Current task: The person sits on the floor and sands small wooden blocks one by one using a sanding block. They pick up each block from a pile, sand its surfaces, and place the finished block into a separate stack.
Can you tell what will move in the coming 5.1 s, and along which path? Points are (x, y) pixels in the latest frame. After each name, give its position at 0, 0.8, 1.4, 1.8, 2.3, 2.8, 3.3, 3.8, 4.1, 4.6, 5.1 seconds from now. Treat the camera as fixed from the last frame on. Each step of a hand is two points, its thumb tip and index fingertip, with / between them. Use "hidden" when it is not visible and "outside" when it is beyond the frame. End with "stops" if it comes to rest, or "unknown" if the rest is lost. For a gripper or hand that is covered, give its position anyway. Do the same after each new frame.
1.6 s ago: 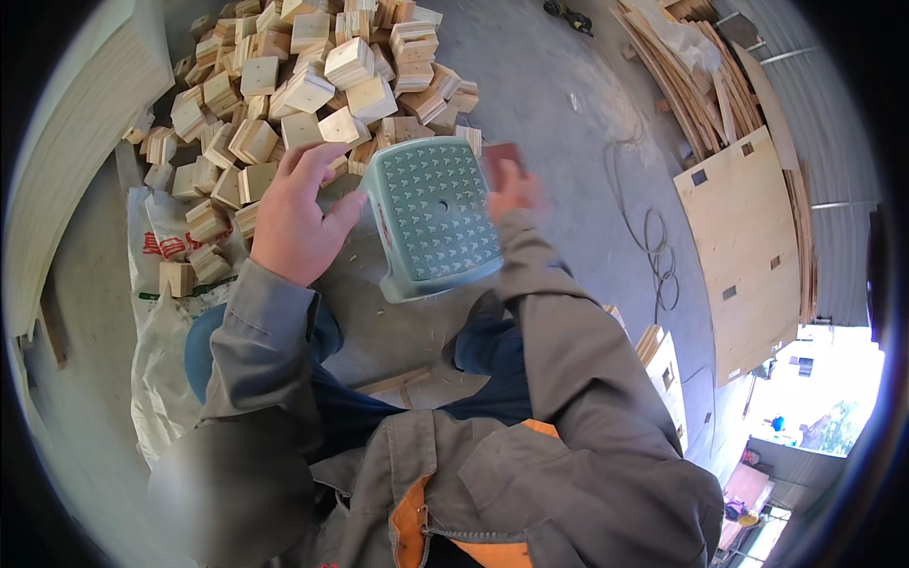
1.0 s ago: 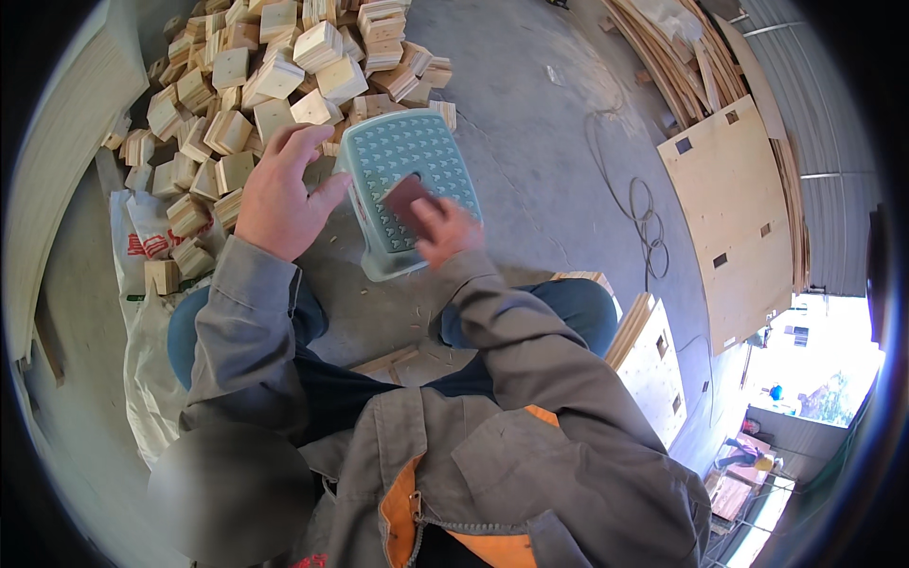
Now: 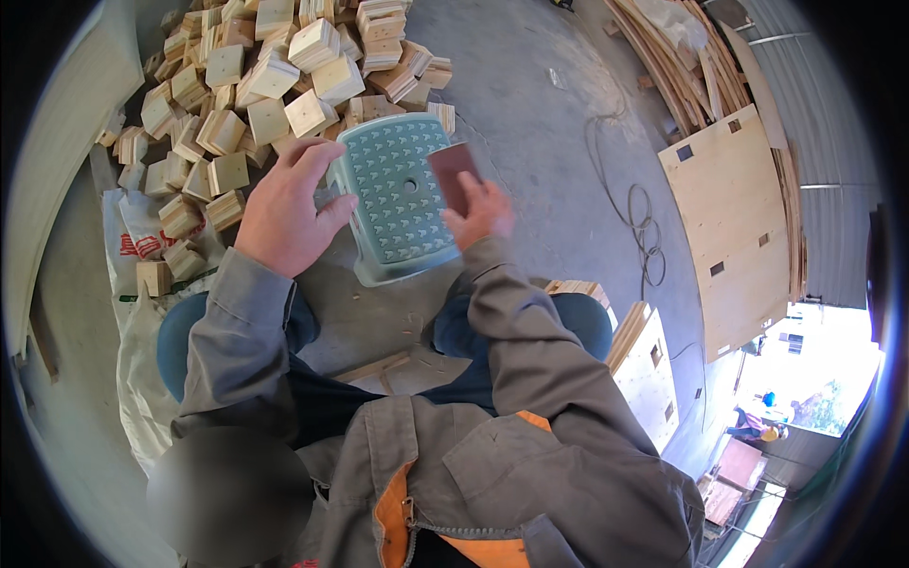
reddish-brown sanding block: (454, 175) (475, 180) (430, 200) (427, 200) (427, 204) (423, 207) (423, 206) (426, 200) (475, 208) (489, 226) (449, 247)
layered plywood block: (369, 109) (369, 109) (369, 109) (369, 109) (369, 109) (383, 120) (391, 96) (372, 92) (387, 181) (397, 210) (408, 208)
left hand: (342, 200)/(339, 147) (350, 203)/(341, 155) (340, 227)/(330, 187) (322, 210)/(308, 188) (368, 114)/(363, 82) (365, 126)/(376, 101) (379, 107)/(386, 71) (360, 114)/(346, 61) (372, 213)/(360, 148) (385, 251)/(368, 176) (420, 252)/(384, 180)
right hand: (451, 215)/(465, 175) (459, 214)/(489, 178) (418, 230)/(445, 183) (417, 228)/(438, 188) (417, 233)/(437, 193) (416, 237)/(434, 195) (416, 237)/(436, 196) (417, 233)/(446, 192) (458, 231)/(495, 204) (471, 243)/(506, 222) (439, 278)/(468, 231)

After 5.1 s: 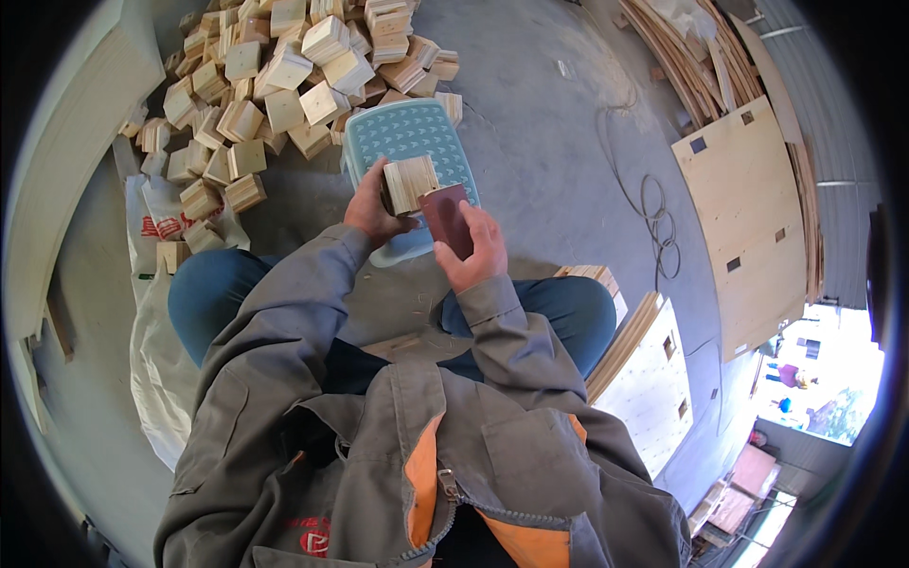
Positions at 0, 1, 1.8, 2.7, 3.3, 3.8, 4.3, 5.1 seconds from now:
reddish-brown sanding block: (447, 217) (447, 178) (439, 130) (413, 128) (431, 210) (420, 128) (433, 227) (430, 189)
layered plywood block: (411, 185) (419, 188) (421, 188) (413, 189) (432, 179) (420, 189) (438, 180) (427, 177)
left hand: (422, 225)/(389, 160) (423, 222)/(404, 170) (424, 222)/(405, 171) (422, 210)/(413, 183) (415, 198)/(410, 179) (429, 217)/(414, 180) (415, 203)/(412, 177) (421, 203)/(413, 175)
right hand: (438, 247)/(464, 202) (439, 206)/(451, 166) (430, 155)/(445, 121) (408, 152)/(422, 115) (426, 243)/(428, 203) (414, 153)/(424, 119) (427, 263)/(429, 222) (423, 223)/(429, 181)

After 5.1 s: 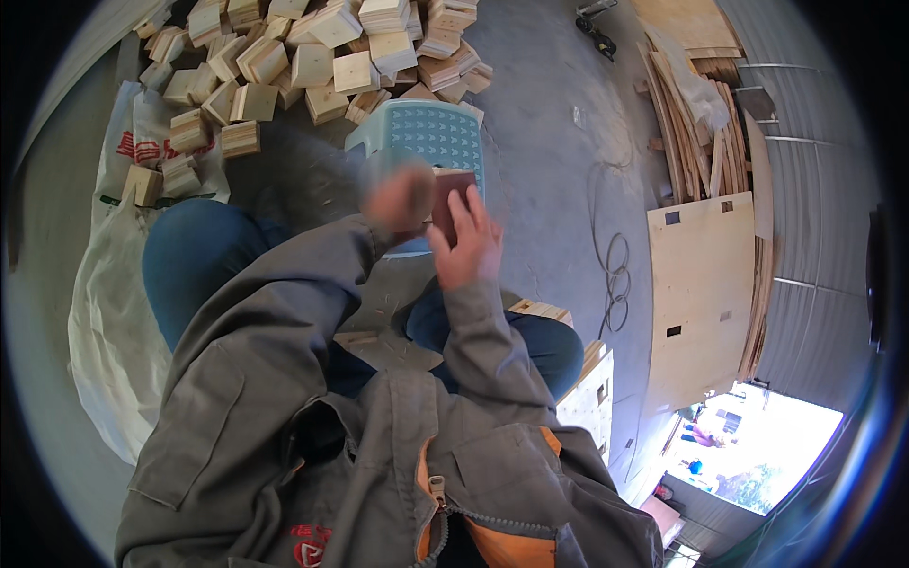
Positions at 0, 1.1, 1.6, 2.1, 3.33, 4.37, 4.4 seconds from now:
reddish-brown sanding block: (453, 202) (451, 213) (467, 198) (481, 196) (480, 251) stops
left hand: (426, 208)/(427, 179) (432, 218)/(425, 174) (431, 229)/(427, 173) stops
right hand: (434, 233)/(455, 194) (433, 244)/(451, 205) (452, 222)/(472, 187) (463, 219)/(488, 185) (479, 256)/(491, 231) (461, 270)/(484, 237) (461, 275)/(484, 242)

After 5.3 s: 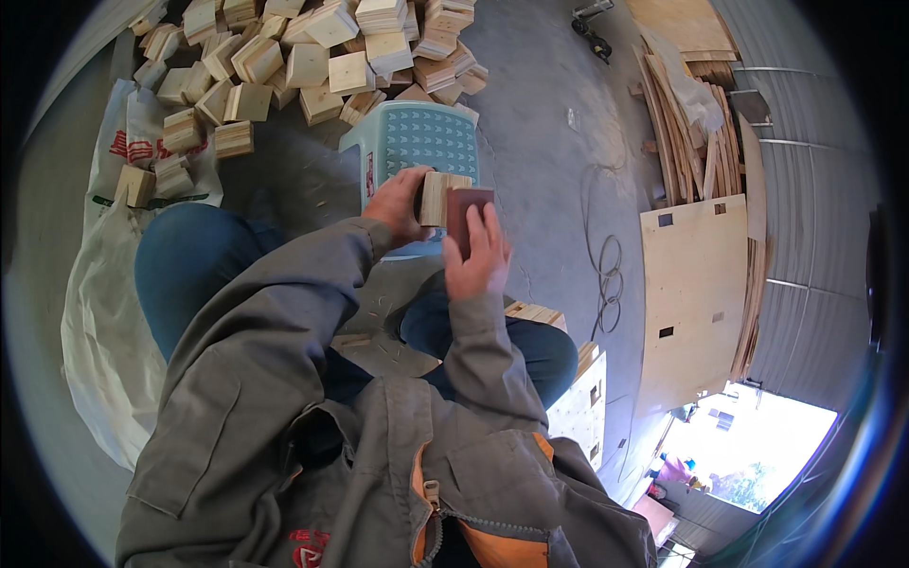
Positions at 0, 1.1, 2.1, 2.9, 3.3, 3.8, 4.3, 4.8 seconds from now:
reddish-brown sanding block: (469, 219) (469, 245) (475, 260) (467, 253) (455, 246) (499, 167) (474, 212) (472, 202)
left hand: (430, 229)/(429, 178) (424, 233)/(418, 177) (423, 231)/(422, 185) (422, 222)/(405, 143) (425, 217)/(416, 153) (425, 222)/(416, 161) stops
right hand: (447, 243)/(474, 208) (448, 269)/(475, 234) (458, 275)/(489, 251) (438, 277)/(489, 244) (429, 271)/(474, 238) (469, 189)/(515, 159) (455, 237)/(484, 200) (453, 226)/(481, 189)

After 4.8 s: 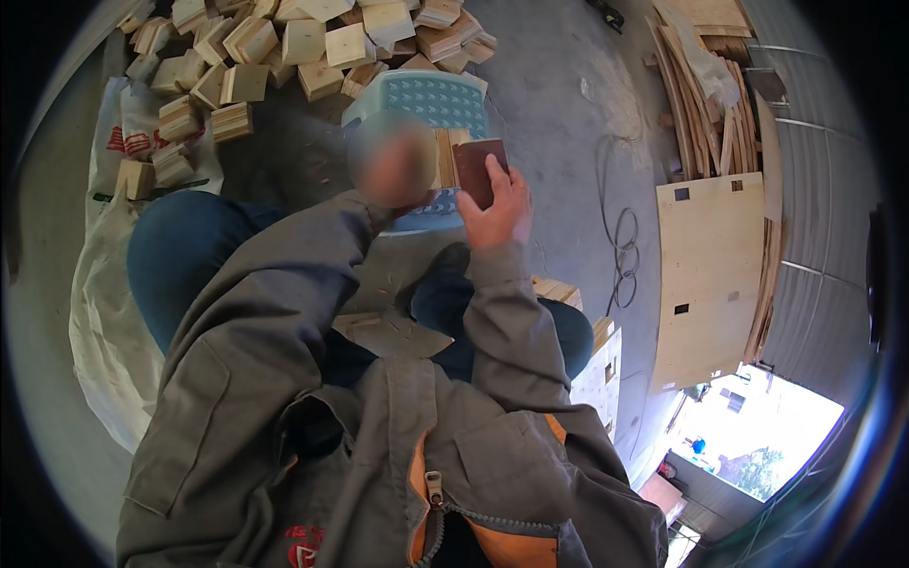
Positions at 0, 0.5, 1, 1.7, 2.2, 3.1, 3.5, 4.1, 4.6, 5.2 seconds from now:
reddish-brown sanding block: (480, 172) (460, 195) (482, 120) (481, 189) (480, 151) (487, 140) (487, 218) (478, 139) (458, 157) (451, 196)
right hand: (461, 197)/(490, 158) (439, 224)/(471, 180) (465, 139)/(495, 109) (462, 207)/(493, 171) (470, 163)/(490, 135) (480, 141)/(486, 122) (485, 222)/(493, 197) (461, 161)/(491, 125) (443, 183)/(467, 141) (432, 227)/(460, 182)

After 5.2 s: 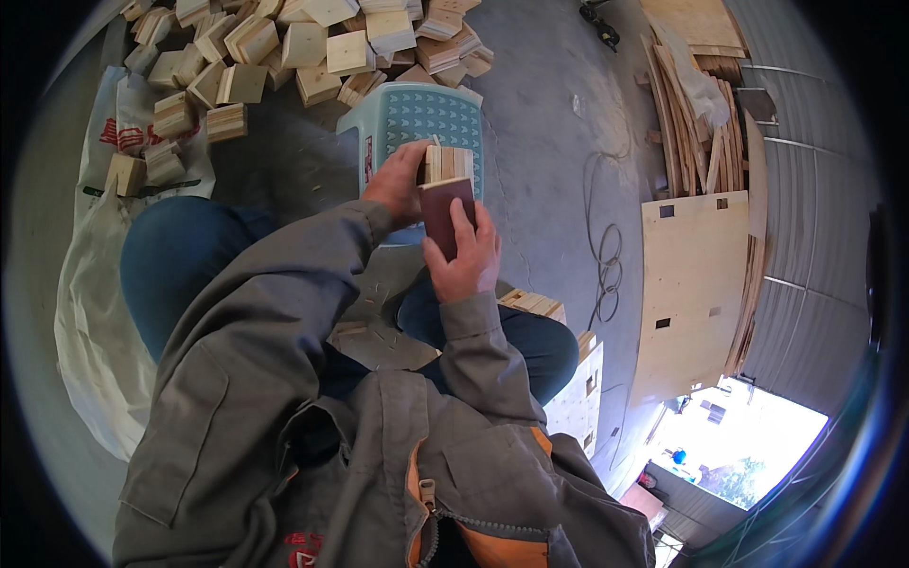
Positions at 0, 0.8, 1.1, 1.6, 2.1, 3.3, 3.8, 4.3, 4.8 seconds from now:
reddish-brown sanding block: (447, 214) (452, 169) (453, 240) (459, 232) (474, 130) (468, 187) (470, 125) (448, 182) (482, 143)
layered plywood block: (447, 166) (425, 170) (449, 175) (450, 172) (441, 173) (441, 173) (443, 175) (444, 154) (447, 177)
right hand: (427, 244)/(457, 201) (434, 194)/(464, 156) (433, 265)/(462, 225) (445, 259)/(472, 219) (457, 148)/(480, 115) (449, 211)/(472, 173) (454, 145)/(480, 117) (432, 211)/(453, 171) (465, 161)/(489, 135)

